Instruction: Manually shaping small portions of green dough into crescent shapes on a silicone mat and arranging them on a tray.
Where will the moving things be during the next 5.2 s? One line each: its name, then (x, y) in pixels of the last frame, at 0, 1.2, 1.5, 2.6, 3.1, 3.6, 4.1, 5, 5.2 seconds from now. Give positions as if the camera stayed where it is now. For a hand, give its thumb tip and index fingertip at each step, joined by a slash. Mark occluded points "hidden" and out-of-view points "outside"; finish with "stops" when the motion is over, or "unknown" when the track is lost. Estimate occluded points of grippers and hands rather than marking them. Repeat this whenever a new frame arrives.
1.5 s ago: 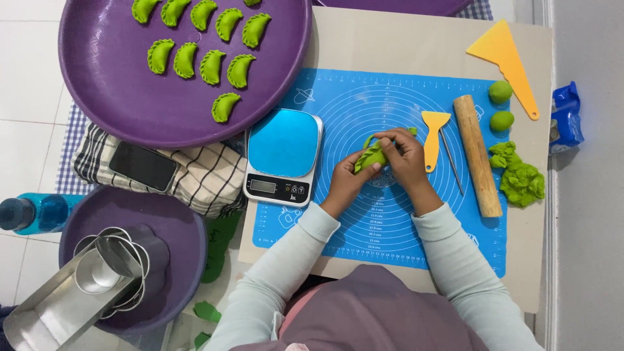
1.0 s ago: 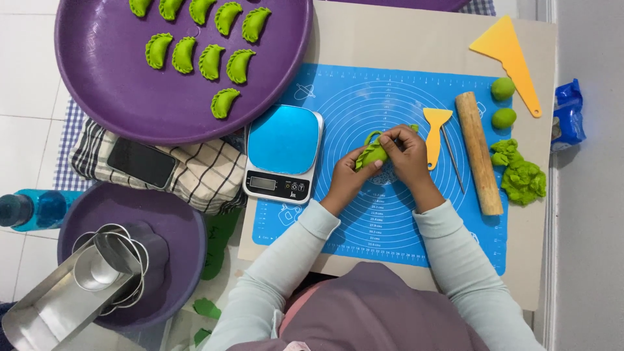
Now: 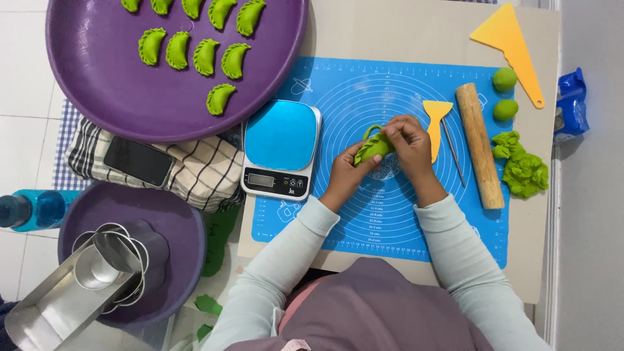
left hand: (382, 159)/(373, 139) (378, 156)/(370, 137) (375, 154)/(369, 136) (375, 153)/(368, 136) (375, 153)/(368, 137) (377, 154)/(368, 136) (378, 155)/(368, 136) (372, 152)/(366, 135) (371, 152)/(365, 135)

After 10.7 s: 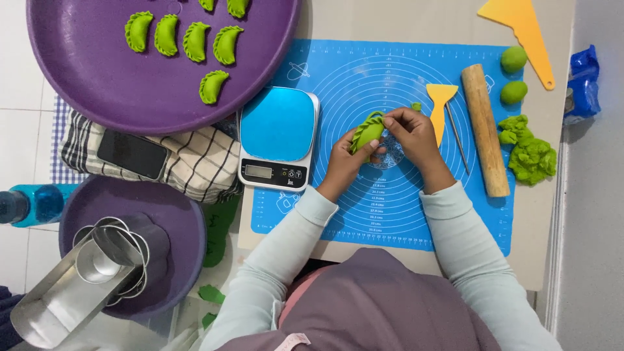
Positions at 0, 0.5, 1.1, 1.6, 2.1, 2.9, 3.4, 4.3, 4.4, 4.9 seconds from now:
green crescent dumpling: (368, 135) (367, 134) (367, 132) (369, 133) (368, 133) (321, 107) (179, 75) (180, 76) (184, 75) (185, 75)
left hand: (377, 142)/(374, 126) (377, 142)/(375, 127) (376, 142)/(374, 125) (377, 143)/(374, 126) (377, 142)/(373, 125) (335, 117)/(330, 98) (192, 76)/(178, 66) (188, 78)/(177, 57) (192, 78)/(186, 61) (192, 73)/(193, 71)

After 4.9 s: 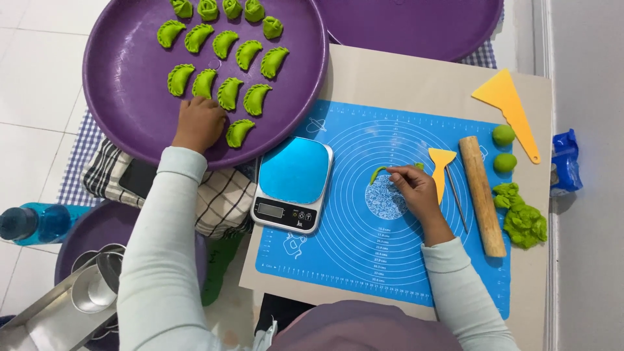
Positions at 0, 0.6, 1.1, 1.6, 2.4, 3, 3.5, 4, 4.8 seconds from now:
green crescent dumpling: (216, 118) (218, 118) (216, 116) (220, 117) (208, 129) stops
green dough ball: (504, 163) (504, 163) (504, 163) (504, 163) (504, 163) (504, 163) (504, 163) (509, 161) (516, 158)
left hand: (221, 116)/(222, 114) (225, 122)/(225, 122) (221, 126)/(222, 119) (218, 111)/(220, 108) (376, 183)/(384, 178) (368, 181)/(378, 176) stops
right hand: (394, 172)/(388, 168) (393, 172)/(388, 168) (394, 172)/(388, 168) (393, 172)/(387, 168) (390, 174)/(389, 181) (388, 175)/(387, 178) (467, 157)/(469, 138) (480, 142)/(485, 131) (513, 160)/(510, 149)

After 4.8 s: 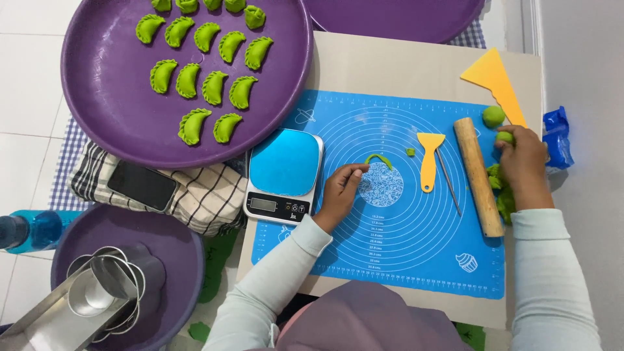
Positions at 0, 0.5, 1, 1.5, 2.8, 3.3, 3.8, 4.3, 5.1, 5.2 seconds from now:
green dough ball: (504, 138) (369, 198) (370, 194) (371, 196) (375, 195) (375, 197) (362, 201) (356, 191) (351, 199) (353, 199)
left hand: (359, 171)/(367, 166) (387, 207)/(380, 183) (381, 196)/(378, 193) (379, 192)/(380, 204) (379, 195)/(386, 199) (376, 198)/(384, 197) (369, 190)/(372, 197) (358, 193)/(360, 178) (345, 176)/(356, 191) (353, 180)/(356, 180)
right hand: (501, 140)/(498, 130) (372, 198)/(366, 198) (375, 193)/(369, 185) (376, 197)/(376, 189) (384, 191)/(380, 188) (392, 187)/(388, 184) (392, 186)/(395, 179) (396, 177)/(397, 174) stops

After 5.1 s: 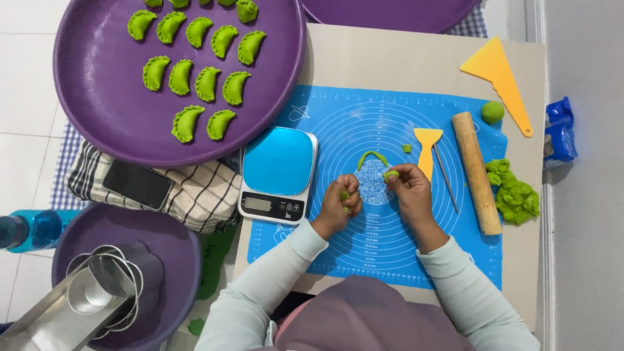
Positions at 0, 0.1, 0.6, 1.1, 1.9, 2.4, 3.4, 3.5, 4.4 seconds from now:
green dough ball: (346, 198) (347, 197) (354, 183) (349, 196) (350, 191) (371, 193) (375, 192) (368, 197) (353, 193)
left hand: (341, 174)/(351, 189) (349, 178)/(352, 178) (363, 178)/(371, 179) (347, 170)/(350, 192) (351, 172)/(350, 171) (371, 177)/(377, 187) (374, 187)/(380, 200) (371, 186)/(377, 197) (348, 167)/(350, 171)
right hand: (390, 174)/(391, 170) (389, 174)/(391, 170) (386, 174)/(390, 168) (385, 174)/(389, 169) (383, 176)/(386, 169) (371, 192)/(372, 187) (381, 188)/(378, 190) (393, 180)/(383, 184) (495, 130)/(505, 128)

